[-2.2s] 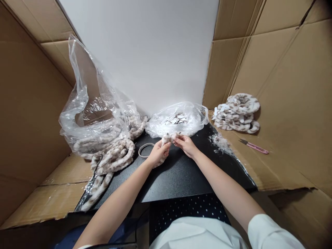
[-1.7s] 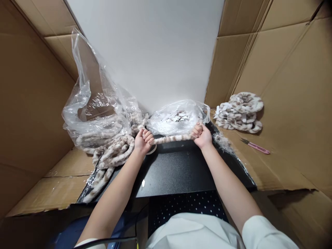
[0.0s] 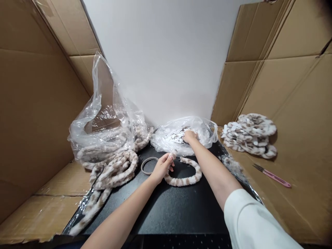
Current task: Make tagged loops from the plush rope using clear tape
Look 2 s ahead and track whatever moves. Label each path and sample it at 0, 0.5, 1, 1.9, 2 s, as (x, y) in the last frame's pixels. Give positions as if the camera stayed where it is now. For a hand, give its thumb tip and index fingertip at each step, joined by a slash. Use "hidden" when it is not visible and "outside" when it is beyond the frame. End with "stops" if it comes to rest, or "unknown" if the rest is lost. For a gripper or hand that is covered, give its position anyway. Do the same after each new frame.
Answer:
small white tag: hidden (177, 141) (178, 155) (176, 158) (176, 158)
right hand: (182, 138)/(183, 135) (176, 141)/(177, 142) (178, 155)/(175, 154) (175, 160)/(177, 158) (175, 160)/(177, 157)

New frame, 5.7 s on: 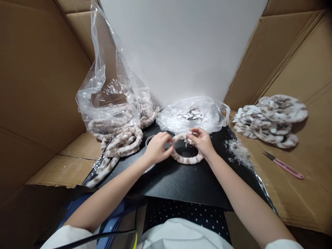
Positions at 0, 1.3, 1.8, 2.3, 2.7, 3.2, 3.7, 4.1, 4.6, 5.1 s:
white and brown plush rope: (187, 160) (184, 164) (182, 163) (183, 162) (181, 166) (184, 166) stops
roll of clear tape: (152, 142) (152, 142) (152, 142) (152, 142) (152, 142) (152, 142) (156, 138) (163, 134) (172, 136) (170, 135)
small white tag: (186, 143) hidden hidden hidden hidden hidden (182, 152) stops
right hand: (186, 136)/(189, 132) (182, 140)/(185, 139) (182, 140)/(185, 139) (182, 140)/(185, 138) (179, 146)/(181, 141) (180, 146)/(182, 139) (182, 145)/(183, 142) (204, 126)/(204, 135) (193, 130)/(192, 127) (176, 140)/(176, 142)

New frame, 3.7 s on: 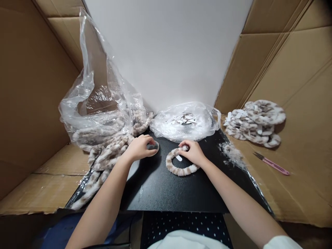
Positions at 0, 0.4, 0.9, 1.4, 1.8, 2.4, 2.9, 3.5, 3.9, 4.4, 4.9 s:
roll of clear tape: (152, 147) (161, 143) (170, 145) (168, 144) (168, 144) (158, 140) (158, 140) (162, 141) (165, 146) (162, 139) (158, 139)
strip of clear tape: hidden hidden hidden hidden hidden hidden hidden hidden hidden (170, 146) (165, 153)
left hand: (157, 152)/(154, 149) (161, 146)/(159, 149) (169, 150)/(171, 149) (172, 152)/(174, 149) (173, 153)/(175, 149) (165, 145)/(165, 142) (164, 145)/(165, 142) (168, 148)/(168, 148) (167, 152)/(170, 150) (159, 146)/(158, 150) (160, 144)/(157, 151)
right hand: (178, 151)/(179, 148) (198, 131)/(199, 140) (189, 136)/(188, 133) (172, 148)/(173, 149) (174, 146)/(175, 151) (213, 136)/(213, 136) (232, 140)/(228, 139) (168, 146)/(171, 144) (170, 146)/(173, 149) (169, 151)/(173, 154) (175, 136)/(181, 139)

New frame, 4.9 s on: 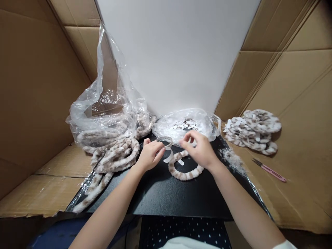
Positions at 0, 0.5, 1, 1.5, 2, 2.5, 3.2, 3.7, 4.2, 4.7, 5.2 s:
roll of clear tape: (163, 142) (162, 148) (156, 150) (148, 150) stops
strip of clear tape: (169, 156) (168, 150) (182, 146) (196, 142) (198, 146) (193, 152) (191, 153) (195, 151) (193, 153) (191, 155) (189, 155)
left hand: (164, 148)/(160, 154) (167, 149)/(161, 157) (161, 145)/(155, 155) (169, 153)/(166, 149) (181, 155)/(179, 158) (183, 155)/(181, 162) (185, 156)/(181, 155) (186, 159)/(181, 154) (185, 154)/(180, 156) (185, 156)/(180, 157) (188, 156)/(184, 159)
right hand: (180, 140)/(186, 143) (171, 148)/(173, 152) (185, 153)/(184, 157) (196, 142)/(195, 136) (197, 143)/(197, 138) (193, 149)/(193, 141) (191, 151)/(192, 142) (195, 147)/(196, 141) (194, 149)/(195, 142) (191, 153)/(191, 145) (189, 152)/(190, 146)

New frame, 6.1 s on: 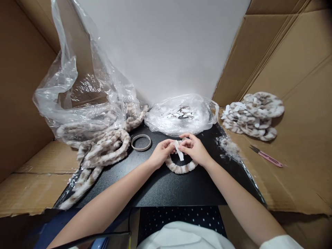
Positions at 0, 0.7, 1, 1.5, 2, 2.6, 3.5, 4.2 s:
left hand: (179, 144)/(178, 145) (181, 147)/(180, 144) (182, 147)/(181, 146) (181, 150)/(182, 151) (182, 148)/(179, 149) (181, 148)/(180, 150) (181, 147)/(176, 148) (180, 147)/(176, 147)
right hand: (177, 148)/(180, 139) (177, 146)/(181, 142) (179, 149)/(178, 141) (178, 148)/(176, 147) (183, 145)/(176, 146) (184, 146)/(181, 139) (179, 142)/(178, 145) (179, 144)/(176, 146)

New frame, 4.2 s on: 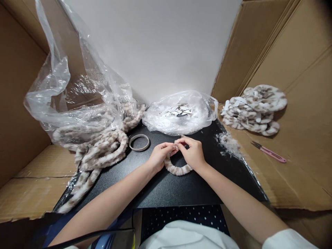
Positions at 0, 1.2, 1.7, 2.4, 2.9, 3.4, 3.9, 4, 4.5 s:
small white tag: hidden (174, 149) (175, 152) (174, 151) (174, 148) (179, 149) (185, 151) (186, 149) hidden
left hand: (178, 146)/(174, 146) (171, 148)/(172, 143) (176, 150)/(173, 144) (177, 153)/(173, 145) (174, 151)/(174, 148) (172, 150)/(175, 152) (172, 148)/(175, 148) (173, 147)/(175, 148) (178, 147)/(174, 146)
right hand: (178, 143)/(174, 145) (175, 152)/(172, 155) (179, 150)/(171, 147) (179, 150)/(177, 151) (178, 148)/(177, 150) (177, 147)/(178, 152) (179, 139)/(181, 149) (181, 137)/(180, 145) (186, 135)/(185, 136)

